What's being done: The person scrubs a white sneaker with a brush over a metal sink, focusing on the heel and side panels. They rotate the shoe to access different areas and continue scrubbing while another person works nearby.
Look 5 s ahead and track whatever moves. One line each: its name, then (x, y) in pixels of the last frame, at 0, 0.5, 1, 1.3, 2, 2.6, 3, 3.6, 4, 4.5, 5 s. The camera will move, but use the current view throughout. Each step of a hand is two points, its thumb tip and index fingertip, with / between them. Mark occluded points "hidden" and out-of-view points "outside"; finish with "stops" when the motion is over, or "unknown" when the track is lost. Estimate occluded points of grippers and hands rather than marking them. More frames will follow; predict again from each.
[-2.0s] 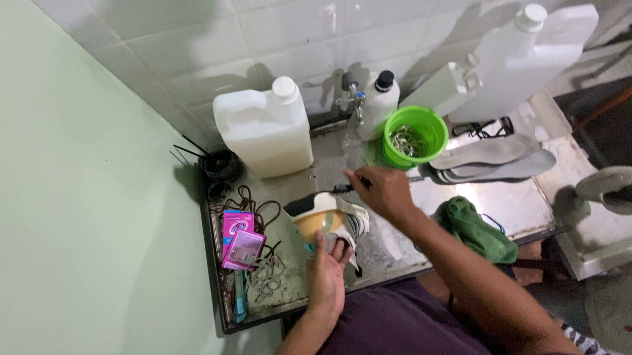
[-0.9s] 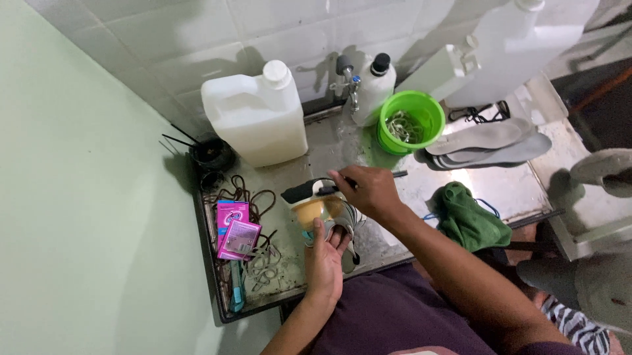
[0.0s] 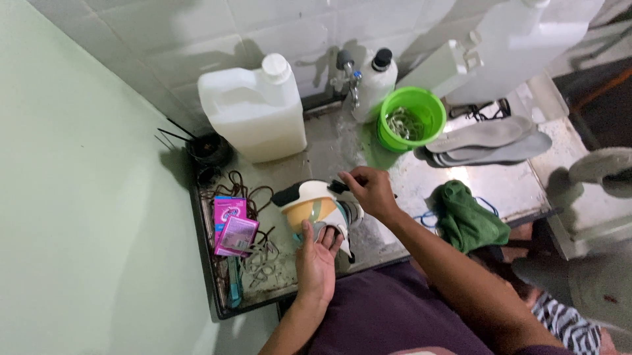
thin black brush: (361, 191) (375, 178) (363, 177) (362, 191) (380, 195) (371, 194) (378, 197) (384, 188) (368, 181) (373, 174) (360, 177)
left hand: (303, 225)/(314, 212) (310, 223)/(317, 210) (320, 225)/(324, 209) (314, 226)/(320, 212) (310, 226)/(318, 212) (308, 227)/(315, 212) (314, 227)/(320, 214) (312, 229)/(319, 214) (321, 226)/(324, 212) (311, 226)/(320, 214) (318, 223)/(323, 210)
right hand: (341, 174)/(347, 186) (349, 166)/(360, 177) (333, 170)/(342, 176) (341, 167)/(346, 181) (358, 181)/(364, 187) (352, 176)/(357, 186) (357, 180)/(362, 189) (360, 173)/(367, 181) (345, 169)/(349, 174) (342, 166)/(355, 173) (326, 169)/(337, 175)

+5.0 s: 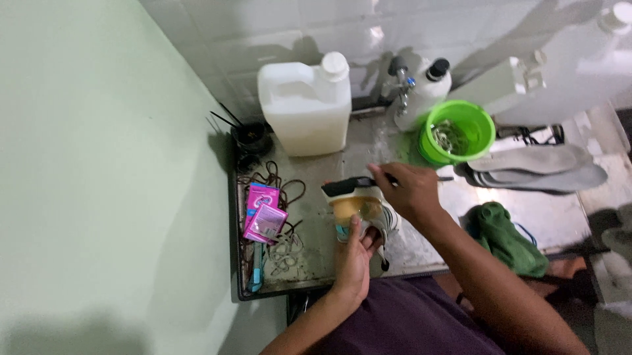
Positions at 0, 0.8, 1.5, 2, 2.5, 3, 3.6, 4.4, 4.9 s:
white sneaker with orange and teal panels: (359, 208) (357, 210) (370, 203) (375, 220) (342, 238) (334, 236) (330, 235) (335, 241) (338, 236)
thin black brush: (403, 180) (423, 209) (462, 182) (432, 187) (388, 221) (381, 219) (381, 212) (385, 222) (394, 202)
left hand: (355, 220)/(358, 208) (344, 222)/(354, 212) (370, 211)/(370, 204) (367, 187)/(371, 208) (326, 221)/(331, 236) (315, 226)/(320, 242) (311, 227)/(313, 238) (303, 231)/(311, 239) (313, 226)/(319, 232)
right hand: (370, 168)/(379, 175) (401, 186)/(408, 195) (445, 169)/(447, 175) (397, 198)/(396, 192) (370, 211)/(369, 209) (362, 211)/(359, 209) (361, 208)/(357, 202) (362, 213)/(358, 210) (373, 199)/(370, 192)

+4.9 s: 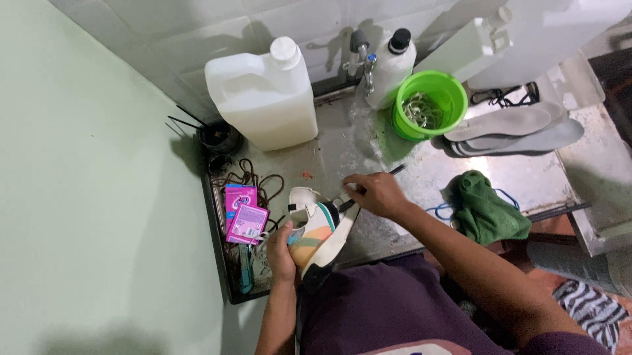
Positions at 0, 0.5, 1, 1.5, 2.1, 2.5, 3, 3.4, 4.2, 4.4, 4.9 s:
thin black brush: (370, 188) (380, 180) (367, 194) (388, 181) (390, 184) (371, 196) (389, 182) (371, 192) (386, 185) (382, 188) (370, 198)
left hand: (292, 224)/(299, 229) (277, 228)/(282, 239) stops
right hand: (348, 188)/(345, 181) (359, 181)/(355, 174) (345, 196)/(342, 191) (366, 177)/(362, 173) (365, 181)/(362, 177) (350, 198)/(345, 192) (366, 179)/(362, 173) (348, 193)/(345, 186) (366, 180)/(361, 174) (361, 185)/(357, 178) (347, 200)/(344, 195)

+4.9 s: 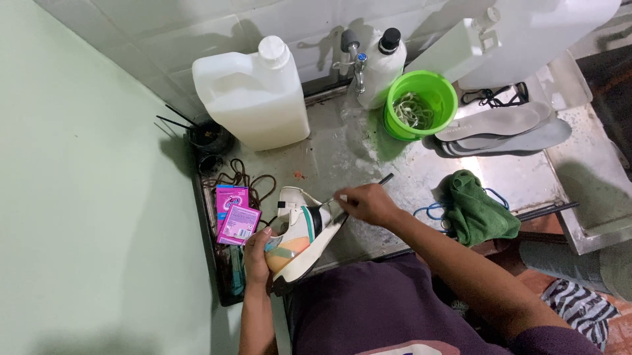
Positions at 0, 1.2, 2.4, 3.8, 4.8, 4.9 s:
white sneaker with orange and teal panels: (301, 234) (316, 231) (305, 231) (301, 239) stops
thin black brush: (363, 197) (368, 220) (370, 180) (382, 182) (376, 186) (374, 191)
left hand: (271, 229)/(276, 240) (291, 219)/(294, 237) (269, 230)/(275, 226) (260, 237)/(266, 249) (263, 245)/(260, 256) (262, 245)/(261, 255)
right hand: (340, 200)/(337, 195) (344, 215)/(338, 209) (347, 176)/(345, 172) (359, 177)/(357, 174) (355, 179)/(355, 175) (355, 181)/(354, 178)

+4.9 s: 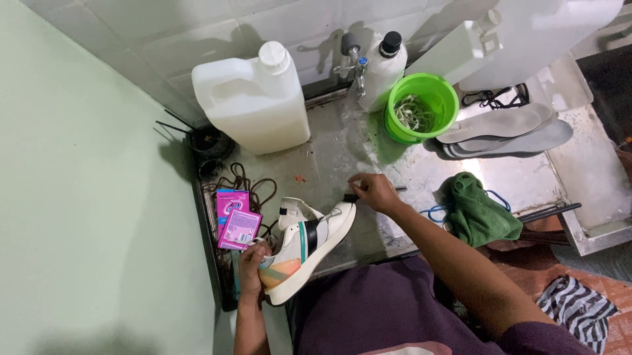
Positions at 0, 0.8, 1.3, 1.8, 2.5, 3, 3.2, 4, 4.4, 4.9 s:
white sneaker with orange and teal panels: (305, 247) (308, 239) (311, 236) (308, 233) (312, 233) (308, 235) (312, 239) (309, 238) (310, 236) (306, 244)
thin black brush: (374, 193) (370, 202) (387, 186) (379, 196) (383, 180) (370, 197) (380, 183) (372, 196) (377, 185) (371, 195)
left hand: (263, 250)/(263, 259) (273, 230)/(275, 248) (276, 225)/(277, 245) (277, 220)/(283, 238) (279, 223)/(285, 243) (274, 228)/(279, 246) (277, 232)/(281, 250) (276, 229)/(278, 247) (276, 229)/(279, 248) (267, 238)/(269, 253)
right hand: (355, 183)/(354, 180) (349, 202)/(343, 197) (365, 185)/(359, 177) (356, 195)/(359, 192) (360, 180)/(355, 175) (348, 198)/(343, 193) (359, 183)/(353, 176) (352, 198)/(346, 189) (357, 185)/(350, 178) (351, 192)/(346, 186)

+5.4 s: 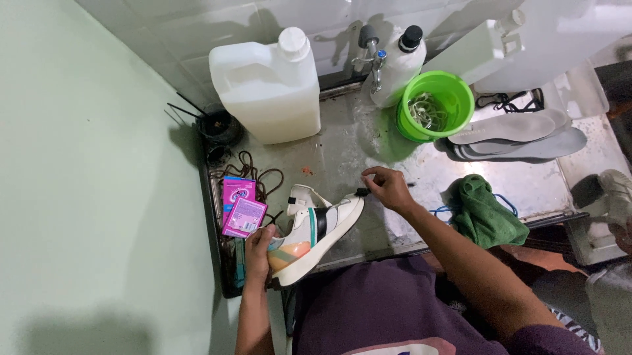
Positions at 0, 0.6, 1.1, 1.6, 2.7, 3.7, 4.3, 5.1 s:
white sneaker with orange and teal panels: (312, 234) (320, 228) (331, 230) (325, 227) (327, 228) (318, 233) (315, 237) (316, 228)
thin black brush: (384, 188) (382, 206) (377, 226) (368, 232) (389, 192) (390, 183) (390, 191) (396, 188)
left hand: (272, 226)/(274, 241) (295, 212)/(292, 234) (312, 211)/(305, 235) (301, 210)/(300, 239) (298, 216)/(299, 240) (276, 226)/(283, 240) (270, 232)/(276, 242) (277, 217)/(285, 233)
right hand: (367, 178)/(363, 174) (363, 197)/(357, 191) (356, 220)/(350, 212) (349, 221)/(344, 216) (366, 188)/(360, 180) (372, 176)/(368, 170) (375, 180)/(371, 181) (372, 179)/(370, 175)

